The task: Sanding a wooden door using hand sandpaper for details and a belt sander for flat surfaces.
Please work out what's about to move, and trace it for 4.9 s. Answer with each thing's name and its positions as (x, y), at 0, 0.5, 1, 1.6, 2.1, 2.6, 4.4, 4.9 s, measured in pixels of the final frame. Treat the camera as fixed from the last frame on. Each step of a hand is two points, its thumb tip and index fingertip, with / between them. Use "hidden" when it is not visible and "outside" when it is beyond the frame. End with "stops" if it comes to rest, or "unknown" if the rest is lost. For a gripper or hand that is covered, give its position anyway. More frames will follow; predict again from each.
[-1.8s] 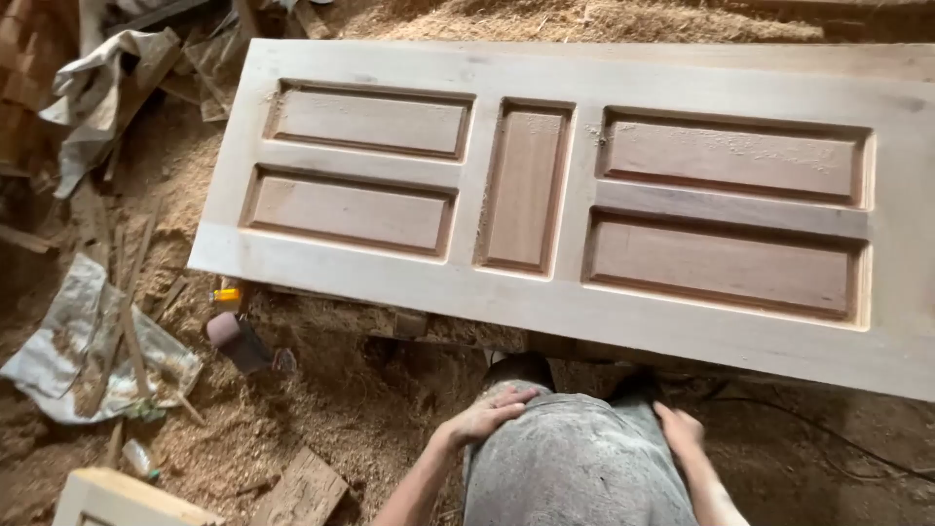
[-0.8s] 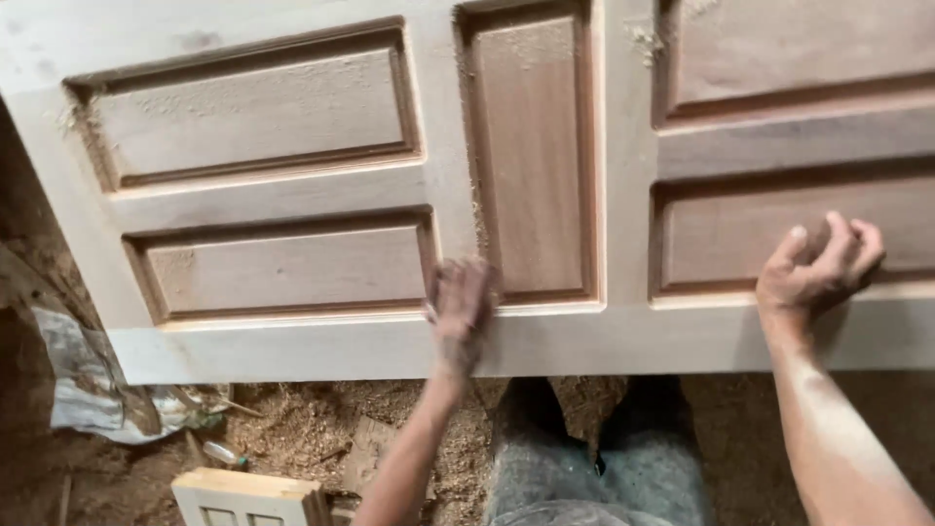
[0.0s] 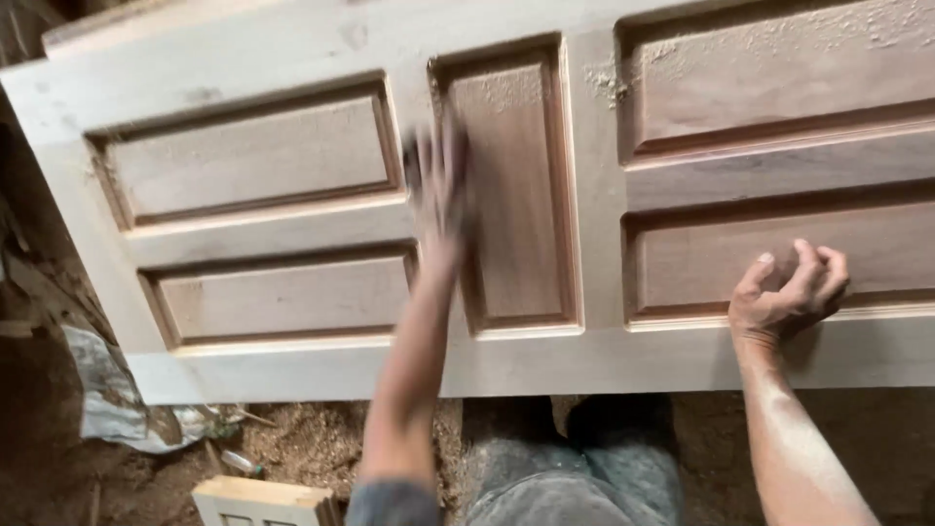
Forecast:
folded piece of sandpaper: (431, 158) (543, 56) (570, 81) (456, 348) (800, 180) (862, 165) (611, 109) (605, 57)
left hand: (441, 210)/(454, 145) (572, 92)/(583, 40) (586, 120)/(597, 68) (479, 371)/(482, 332) (764, 214)/(866, 199) (802, 209)/(919, 191) (663, 120)/(645, 81) (653, 82)/(637, 33)
right hand: (772, 268)/(795, 254) (778, 267)/(805, 252) (772, 270)/(799, 254) (806, 259)/(822, 248) outside outside unknown

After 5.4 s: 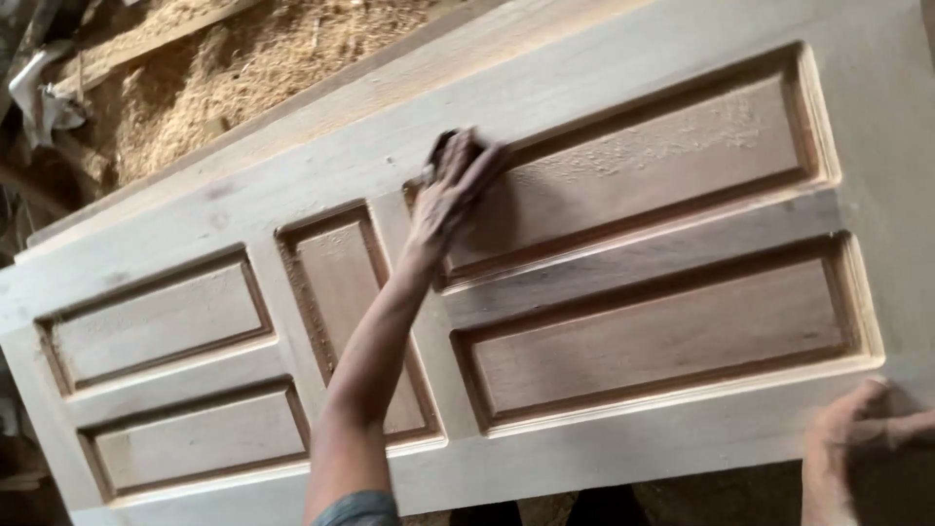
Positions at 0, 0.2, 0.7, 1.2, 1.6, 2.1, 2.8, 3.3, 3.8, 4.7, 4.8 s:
folded piece of sandpaper: (456, 153) (657, 79) (360, 207) (819, 178) (775, 200) (799, 180) (596, 301) (490, 333) (486, 461) (573, 375) (684, 323)
left hand: (484, 186)/(497, 148) (662, 124)/(712, 74) (393, 216)/(400, 184) (858, 160)/(898, 120) (818, 191)/(832, 141) (824, 185)/(842, 147) (603, 334)/(651, 308) (492, 355)/(544, 336) (510, 478)/(522, 454) (596, 402)/(614, 366) (695, 356)/(718, 321)
right hand: (882, 387)/outside (864, 393)/outside (868, 394)/outside (879, 396)/outside (874, 399)/outside (859, 396)/outside (865, 400)/outside (865, 394)/outside (853, 388)/(888, 415) (873, 402)/outside (871, 398)/outside

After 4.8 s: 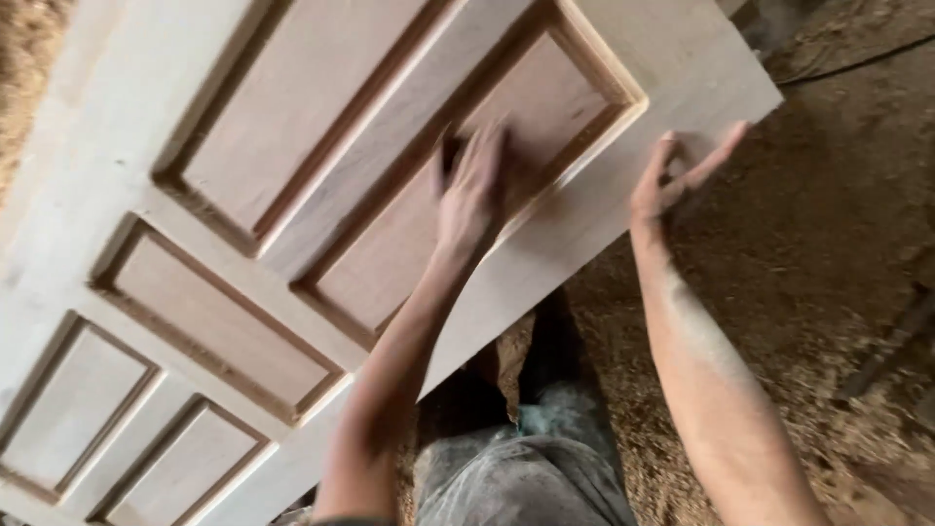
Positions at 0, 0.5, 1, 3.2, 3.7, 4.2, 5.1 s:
folded piece of sandpaper: (462, 158) (483, 213) (246, 422) outside (4, 480) (44, 360) (72, 345)
left hand: (491, 184)/(489, 138) (515, 251)/(526, 193) (272, 397)/(233, 399) outside (34, 461)/outside (72, 363)/(76, 365) (109, 352)/(65, 335)
right hand: (674, 132)/(746, 126) (658, 134)/(728, 129) (662, 123)/(702, 112) unknown

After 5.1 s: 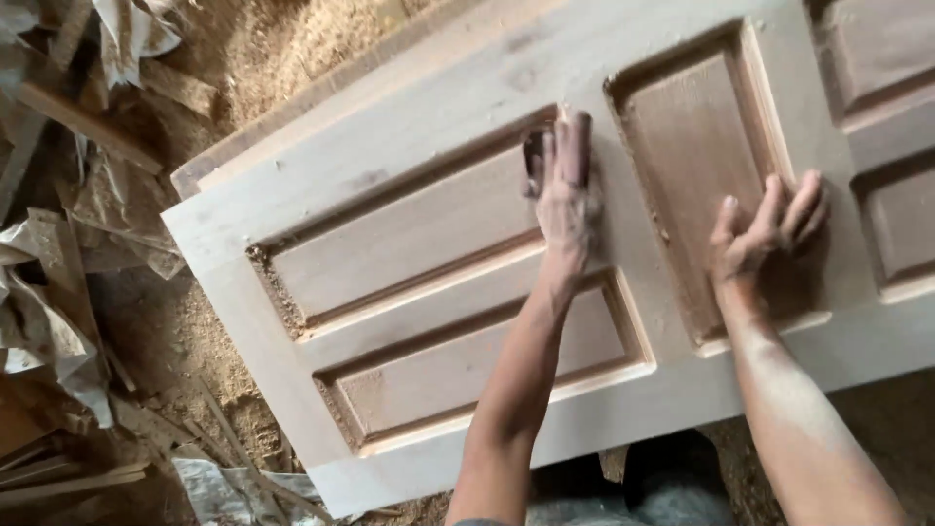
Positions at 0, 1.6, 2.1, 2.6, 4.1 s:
folded piece of sandpaper: (552, 152) (342, 375) (559, 386) (564, 350) (571, 480)
left hand: (581, 178)/(575, 133) (376, 382)/(369, 356) (588, 419)/(596, 388) (578, 390)/(587, 348) (599, 469)/(573, 459)
right hand: (729, 200)/(769, 182) (751, 193)/(784, 185) unknown

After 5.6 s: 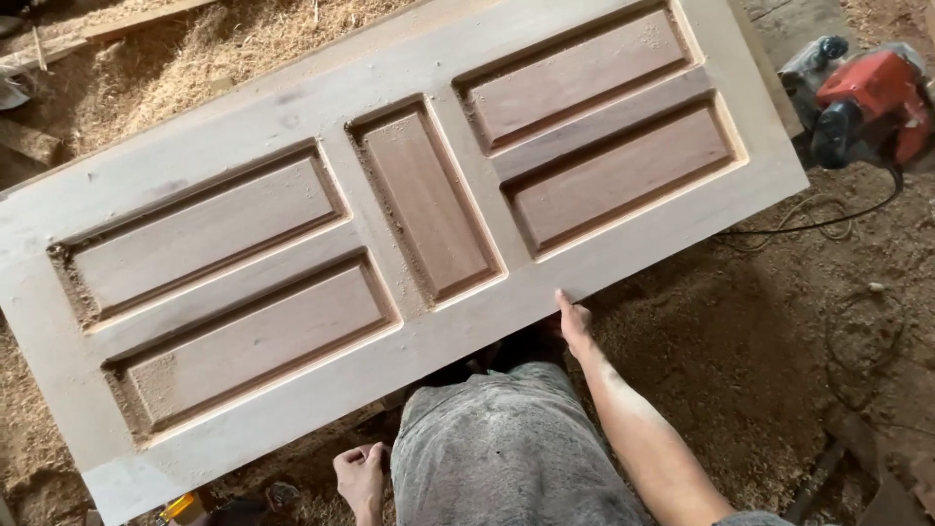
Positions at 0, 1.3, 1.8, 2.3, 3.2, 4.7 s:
five-panel wooden door: (427, 202) (427, 202) (434, 198) (453, 242) (574, 474) (378, 116)
left hand: (378, 444)/(366, 459) (364, 441)/(375, 462) (361, 390)/(371, 403) (394, 431)/(398, 439) outside (347, 26)/outside
right hand: (557, 290)/(556, 304) (576, 289)/(588, 304) (558, 276)/(575, 290) (584, 315)/(593, 324) (788, 470)/(791, 465) (548, 178)/(559, 157)

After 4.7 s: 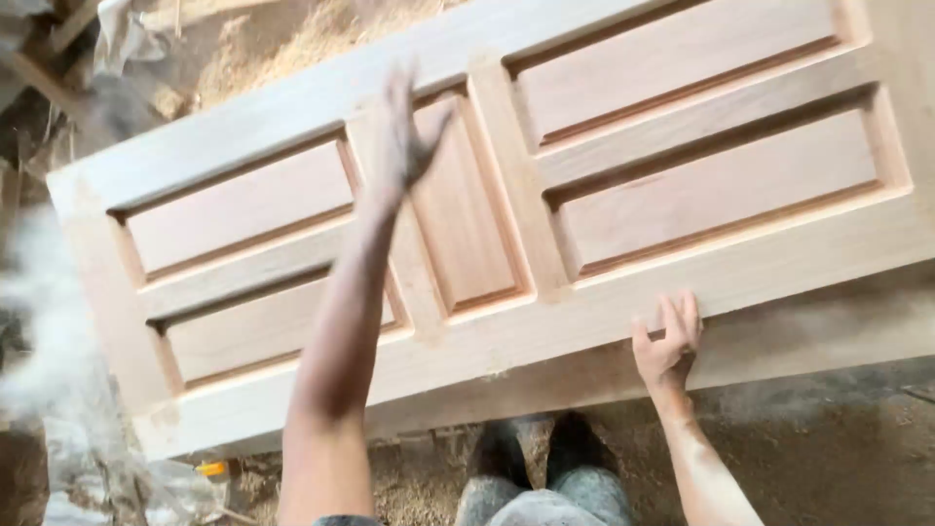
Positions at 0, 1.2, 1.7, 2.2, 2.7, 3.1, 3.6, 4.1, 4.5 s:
five-panel wooden door: (460, 205) (496, 279) (488, 299) (488, 299) (488, 299) (538, 332) (557, 342) (570, 320) (570, 320)
left hand: (447, 110)/(405, 60) (442, 391)/(435, 397) (528, 469)/(522, 461) (684, 525)/(662, 512) (788, 402)/(759, 387) (822, 366)/(797, 382) (859, 374)/(817, 382) outside outside
right hand: (639, 317)/(662, 297) (616, 353)/(626, 367) outside outside outside outside outside outside outside

